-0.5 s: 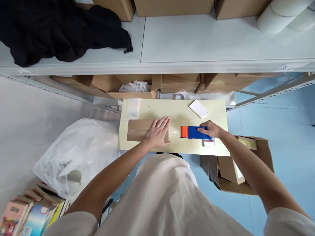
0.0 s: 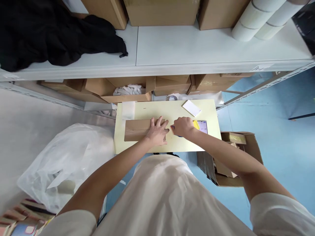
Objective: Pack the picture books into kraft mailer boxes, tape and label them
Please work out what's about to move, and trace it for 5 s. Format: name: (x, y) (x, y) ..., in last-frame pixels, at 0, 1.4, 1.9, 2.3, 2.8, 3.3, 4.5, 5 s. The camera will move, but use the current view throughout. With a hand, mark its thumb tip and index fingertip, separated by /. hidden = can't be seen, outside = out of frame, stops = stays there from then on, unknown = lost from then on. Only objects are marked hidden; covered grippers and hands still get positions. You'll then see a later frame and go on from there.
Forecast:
small brown cardboard box: (145, 130) (144, 132) (145, 131) (152, 131) (155, 130) (155, 131) (155, 129) (156, 128)
blue and orange tape dispenser: (185, 128) (173, 141) stops
left hand: (167, 144)/(168, 134) (128, 135)/(128, 125) (132, 144)/(131, 129) (134, 130)/(137, 124) (139, 140)/(137, 130) (140, 146)/(141, 139) (135, 129)/(136, 128) (135, 127)/(136, 128)
right hand: (172, 129)/(177, 127) (163, 138)/(166, 126) (159, 140)/(161, 128) (166, 126)/(168, 123) (171, 135)/(175, 126) (171, 143)/(172, 135) (177, 123)/(179, 127) unknown

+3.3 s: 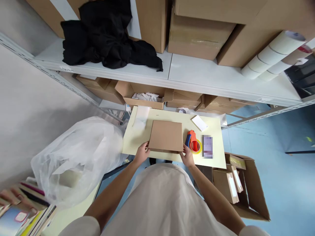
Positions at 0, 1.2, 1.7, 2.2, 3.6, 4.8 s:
left hand: (150, 148)/(151, 141) (150, 131)/(149, 131) (150, 129)/(149, 131) (149, 130)/(148, 129) (158, 147)/(158, 127) (155, 148)/(153, 128)
right hand: (179, 151)/(181, 143) (188, 132)/(190, 136) unknown

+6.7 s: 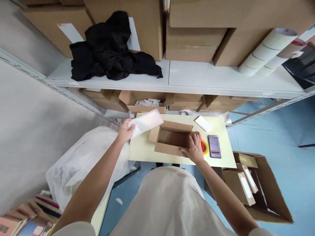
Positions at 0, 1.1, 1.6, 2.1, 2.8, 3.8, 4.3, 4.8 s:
small brown cardboard box: (174, 138) (177, 138) (173, 137) (173, 138) (172, 134) (171, 138) (171, 138) (167, 143)
blue and orange tape dispenser: (203, 146) (203, 146) (203, 146) (203, 146) (203, 146) (203, 146) (199, 141) (177, 138)
white foam-wrapped packet: (146, 123) (176, 137) (176, 137) (176, 137) (176, 137) hidden hidden hidden
left hand: (136, 126)/(136, 122) (158, 138)/(149, 130) (156, 144)/(154, 138) (164, 165)/(161, 142) (160, 142)/(153, 138) (165, 145)/(166, 134) (166, 148)/(167, 136) (160, 151)/(163, 139)
right hand: (183, 148)/(190, 136) (195, 143)/(200, 132) (188, 141)/(187, 131) (190, 156)/(181, 139) (185, 140)/(185, 132) (185, 143)/(181, 137) (196, 147)/(197, 146) (186, 134)/(192, 141)

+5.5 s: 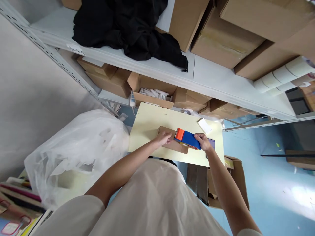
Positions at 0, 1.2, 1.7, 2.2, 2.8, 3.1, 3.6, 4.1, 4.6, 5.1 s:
blue and orange tape dispenser: (188, 139) (178, 138) (179, 139) (194, 142) (200, 142) (201, 142) (202, 144) (204, 139) (200, 142) (200, 143)
left hand: (173, 134)/(172, 134) (157, 134)/(156, 134) (160, 149)/(164, 126) (161, 145)/(169, 126) (175, 150)/(177, 129) (190, 152)/(191, 131) (187, 154)/(190, 140) (188, 153)/(192, 139) (165, 133)/(157, 123) (162, 139)/(155, 129)
right hand: (194, 135)/(198, 142) (182, 135)/(189, 142) (182, 135)/(190, 142) (197, 138)/(205, 144) (202, 139)/(207, 143) (203, 140)/(208, 144) (202, 140)/(206, 145) (205, 139)/(206, 143) (196, 147)/(195, 144) (182, 152)/(191, 136)

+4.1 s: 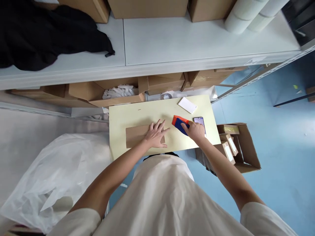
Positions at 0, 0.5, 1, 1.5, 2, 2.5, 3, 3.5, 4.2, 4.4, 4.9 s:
small brown cardboard box: (145, 136) (146, 135) (147, 134) (147, 134) (146, 133) (148, 128) (148, 129) (146, 131) (148, 133) stops
blue and orange tape dispenser: (183, 125) (184, 127) (182, 129) (182, 129) (182, 129) (182, 129) (182, 129) (182, 128) (186, 132) (186, 132) (185, 142)
left hand: (167, 147)/(169, 129) (136, 135)/(125, 126) (132, 143)/(127, 132) (136, 148)/(132, 134) (131, 143)/(132, 137) (134, 133)/(134, 129) (146, 129)/(143, 119) (159, 134)/(158, 119) (184, 122)/(182, 123) (181, 121)/(179, 123) (172, 123)/(169, 123)
right hand: (183, 125)/(188, 128) (180, 134)/(181, 130) (161, 147)/(166, 126) (158, 144)/(162, 127) (160, 138)/(159, 129) (161, 126)/(163, 125) (180, 138)/(182, 134) (176, 134)/(179, 133) (191, 138)/(187, 139) (191, 136)/(188, 139) (187, 141)/(182, 146)

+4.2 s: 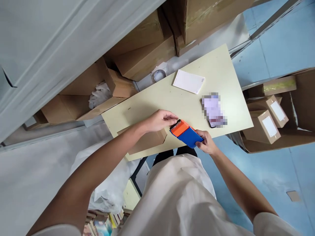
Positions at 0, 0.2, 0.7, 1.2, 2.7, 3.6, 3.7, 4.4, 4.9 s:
small brown cardboard box: (143, 138) (143, 138) (143, 138) (144, 133) hidden (146, 125) (146, 125) (145, 128) (138, 132)
blue and orange tape dispenser: (187, 134) (187, 132) (190, 142) (179, 150) (171, 148) (172, 114) (172, 115) (175, 143) (172, 128)
left hand: (179, 122)/(179, 120) (176, 118)/(174, 121) (168, 118)/(164, 120) (157, 122)/(154, 121) unknown
right hand: (194, 142)/(191, 139) (194, 139)/(192, 139) (193, 138)/(188, 145) (181, 145)/(177, 147) (173, 143)/(169, 145) (177, 104)/(170, 110) (177, 107)/(170, 113) (182, 135)/(174, 139) (176, 119)/(169, 125)

